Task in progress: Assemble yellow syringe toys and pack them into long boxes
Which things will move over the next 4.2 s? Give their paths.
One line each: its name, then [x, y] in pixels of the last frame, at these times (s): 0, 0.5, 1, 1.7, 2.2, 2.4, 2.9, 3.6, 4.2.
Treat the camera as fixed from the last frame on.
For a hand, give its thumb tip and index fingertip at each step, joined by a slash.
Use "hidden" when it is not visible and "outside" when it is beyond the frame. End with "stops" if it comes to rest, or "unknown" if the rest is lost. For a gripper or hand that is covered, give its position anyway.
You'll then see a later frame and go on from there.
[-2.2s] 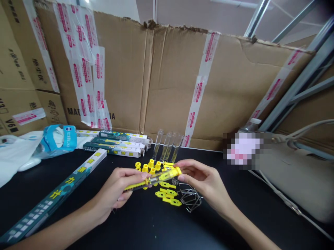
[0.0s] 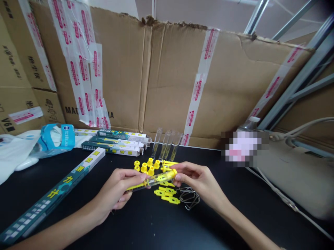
clear tube syringe toy with yellow plunger: [146, 183] [146, 183] [147, 182] [144, 183] [145, 186] [145, 186] [144, 173] stops
small round yellow cap: hidden hidden hidden hidden hidden hidden [154, 181] [154, 182] [176, 160]
left hand: [151, 174]/[151, 180] [150, 175]/[151, 179] [138, 162]/[153, 174] [132, 155]/[149, 178] [136, 159]/[149, 181] [145, 170]/[150, 180] [146, 163]/[149, 165] [148, 165]/[145, 172] [148, 166]/[143, 175]
right hand: [174, 175]/[170, 170] [174, 172]/[171, 170] [177, 170]/[171, 161] [176, 170]/[170, 163] [172, 180]/[170, 171] [170, 178]/[168, 171] [173, 172]/[174, 152] [154, 183]/[155, 181] [178, 162]/[174, 157]

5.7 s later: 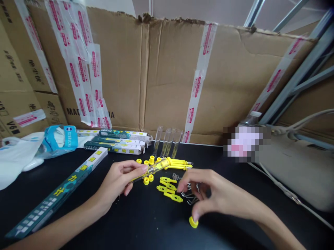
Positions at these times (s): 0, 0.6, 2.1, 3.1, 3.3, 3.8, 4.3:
clear tube syringe toy with yellow plunger: [143, 174] [144, 174] [151, 181] [151, 183] [158, 183] [169, 189] [168, 188]
small round yellow cap: [194, 222] [179, 156] [181, 171] [180, 160] [184, 157] [188, 154] [188, 154]
left hand: [149, 166]/[146, 174] [151, 168]/[146, 175] [156, 176]/[150, 184] [147, 169]/[159, 174] [154, 193]/[168, 172] [154, 223]/[171, 190] [155, 198]/[170, 193]
right hand: [187, 222]/[181, 197] [180, 160]/[177, 155] [179, 161]/[180, 180] [180, 162]/[175, 157] [184, 159]/[178, 155] [188, 158]/[181, 148] [187, 160]/[183, 155]

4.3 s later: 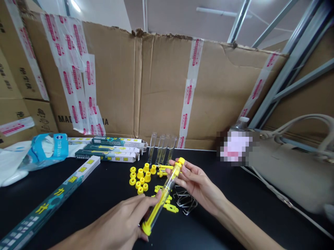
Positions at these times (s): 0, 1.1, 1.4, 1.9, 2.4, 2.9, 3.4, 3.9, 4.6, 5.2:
left hand: [149, 210]/[165, 203] [136, 235]/[165, 199] [137, 240]/[172, 203] [136, 237]/[174, 211] [136, 238]/[173, 212] [133, 236]/[173, 210] [131, 231]/[171, 210] [135, 225]/[170, 209] [134, 229]/[171, 211] [135, 228]/[170, 212]
right hand: [181, 167]/[177, 162] [180, 167]/[177, 164] [180, 167]/[174, 155] [179, 167]/[173, 157] [179, 167]/[174, 162] [179, 167]/[176, 167] [179, 168]/[174, 162] [180, 170]/[173, 154] [179, 169]/[172, 158] [178, 170]/[172, 158]

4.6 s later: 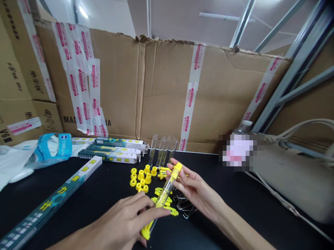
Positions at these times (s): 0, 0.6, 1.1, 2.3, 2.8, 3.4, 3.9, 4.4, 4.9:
left hand: [133, 230]/[171, 213] [134, 229]/[169, 214] [135, 224]/[169, 213] [136, 223]/[170, 215] [134, 225]/[168, 215] [137, 225]/[170, 216] [137, 223]/[169, 216] [137, 225]/[170, 216] [134, 228]/[170, 216]
right hand: [179, 172]/[173, 160] [179, 172]/[173, 160] [180, 172]/[173, 159] [179, 171]/[175, 166] [180, 171]/[177, 168] [180, 171]/[175, 166] [179, 172]/[173, 164] stops

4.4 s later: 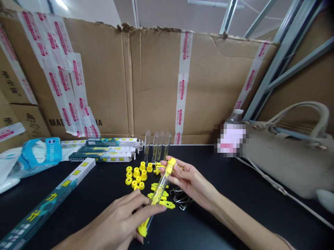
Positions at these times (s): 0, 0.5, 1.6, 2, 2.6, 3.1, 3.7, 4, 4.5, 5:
clear tube syringe toy with yellow plunger: [157, 197] [157, 196] [157, 196] [157, 197] [157, 197] [157, 197] [157, 197] [158, 197] [156, 194] [140, 179]
small round yellow cap: [173, 161] [172, 162] [173, 162] [173, 161] [174, 161] [173, 162] [174, 161] [174, 162] [173, 160] [170, 171]
left hand: [133, 224]/[166, 211] [131, 227]/[166, 211] [128, 229]/[166, 211] [129, 232]/[165, 214] [129, 231]/[165, 216] [128, 232]/[163, 219] [129, 231]/[163, 220] [128, 232]/[163, 220] [133, 231]/[162, 218] [132, 180]/[140, 175]
right hand: [172, 166]/[167, 158] [172, 167]/[165, 158] [172, 166]/[169, 163] [173, 167]/[167, 157] [173, 166]/[170, 164] [173, 167]/[168, 159] [174, 168]/[168, 158] [174, 166]/[168, 161] [174, 165]/[168, 155] [165, 174]/[162, 165]

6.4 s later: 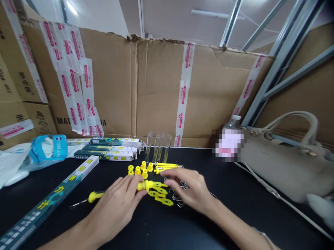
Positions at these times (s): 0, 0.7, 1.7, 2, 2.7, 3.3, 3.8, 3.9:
clear tube syringe toy with yellow plunger: [121, 191] [118, 197] [119, 197] [121, 197] [121, 200] [121, 203] [118, 207] [118, 205]
small round yellow cap: [150, 185] [151, 193] [151, 193] [153, 194] [153, 197] [158, 196] stops
metal wire handle loop: hidden [176, 184] [154, 195] [153, 198] [157, 201] [159, 199] [157, 197] [156, 197]
left hand: [144, 189]/[144, 186] [149, 198]/[148, 189] [143, 199]/[146, 195] [148, 204]/[149, 194] [151, 200]/[145, 203] [148, 203]/[153, 201] [143, 207]/[151, 201] [145, 202]/[149, 197]
right hand: [165, 181]/[160, 176] [179, 182]/[179, 180] [154, 188]/[150, 190] [156, 193]/[149, 189] [161, 195]/[150, 198] [160, 187]/[156, 201] [156, 185]/[156, 202] [156, 184]/[153, 199]

